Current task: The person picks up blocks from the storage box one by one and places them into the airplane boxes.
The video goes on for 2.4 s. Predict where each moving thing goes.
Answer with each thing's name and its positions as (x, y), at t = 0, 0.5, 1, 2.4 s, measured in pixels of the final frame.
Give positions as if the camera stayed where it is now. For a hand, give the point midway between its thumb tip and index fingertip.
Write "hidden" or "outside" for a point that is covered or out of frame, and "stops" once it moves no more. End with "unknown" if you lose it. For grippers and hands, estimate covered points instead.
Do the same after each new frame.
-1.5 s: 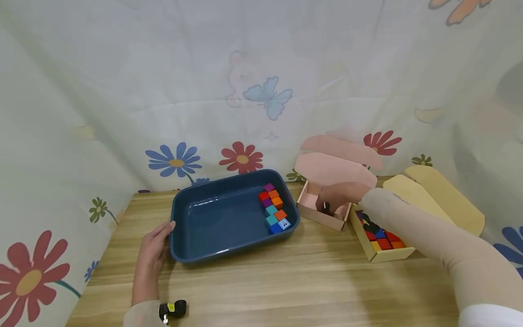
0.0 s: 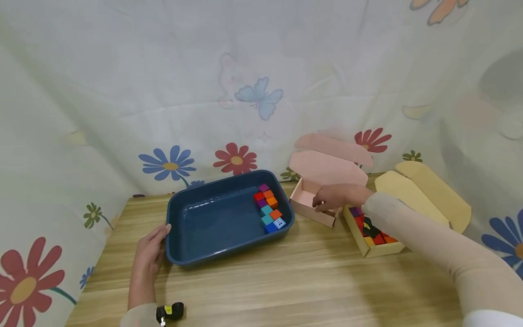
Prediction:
red block: (258, 197) (258, 197) (258, 197) (258, 185)
right hand: (308, 209) (265, 186) (247, 196) (252, 191)

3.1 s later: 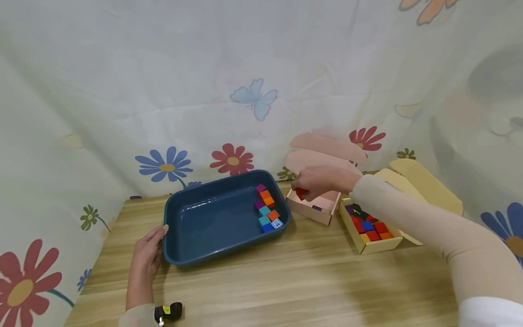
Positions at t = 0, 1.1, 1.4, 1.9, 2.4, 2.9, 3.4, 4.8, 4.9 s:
red block: (302, 193) (310, 197) (308, 200) (308, 201) stops
right hand: (296, 195) (302, 200) (300, 205) (301, 207) (299, 208) (291, 183) (284, 177) (244, 190) (245, 190)

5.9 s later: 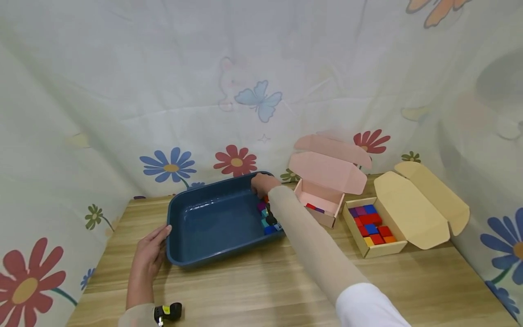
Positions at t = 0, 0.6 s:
purple block: (261, 190) (268, 174)
right hand: (256, 194) (262, 179)

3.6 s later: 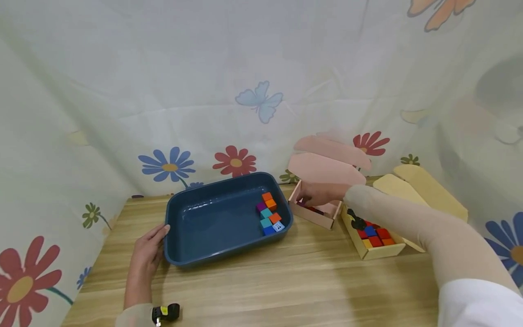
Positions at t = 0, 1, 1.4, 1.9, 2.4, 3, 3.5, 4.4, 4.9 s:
red-orange block: (267, 196) (267, 196) (267, 196) hidden hidden (263, 199) (259, 183) (276, 178) (291, 182)
right hand: (291, 204) (256, 187) (248, 191) (259, 198) (261, 203) (259, 199) (254, 185) (269, 182) (287, 186)

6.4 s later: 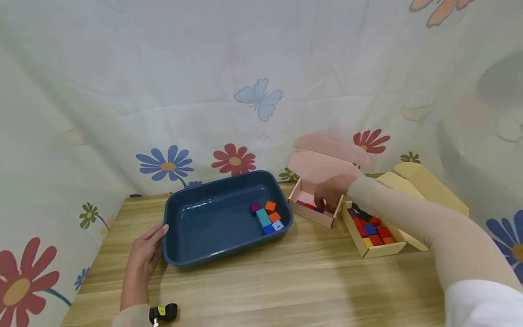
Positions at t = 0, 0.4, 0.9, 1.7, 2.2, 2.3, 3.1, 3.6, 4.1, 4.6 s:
purple block: (255, 208) (255, 208) (255, 208) (255, 208) (253, 207) (253, 207) (251, 192) (270, 182) (290, 185) (308, 187)
right hand: (321, 210) (317, 205) (294, 182) (235, 191) (243, 209) (244, 210) (245, 197) (264, 189) (285, 189) (305, 190)

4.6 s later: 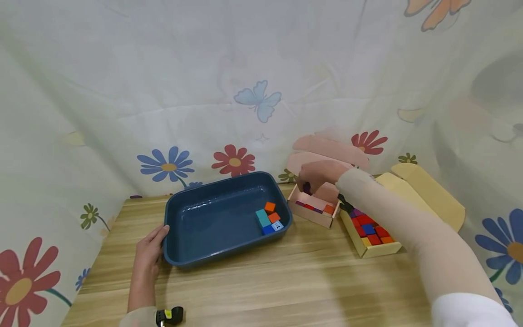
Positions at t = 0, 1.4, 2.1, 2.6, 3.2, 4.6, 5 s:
purple block: (306, 187) (331, 203) stops
right hand: (304, 191) (323, 205) (304, 191) (282, 187) (246, 194) (262, 205) (264, 204)

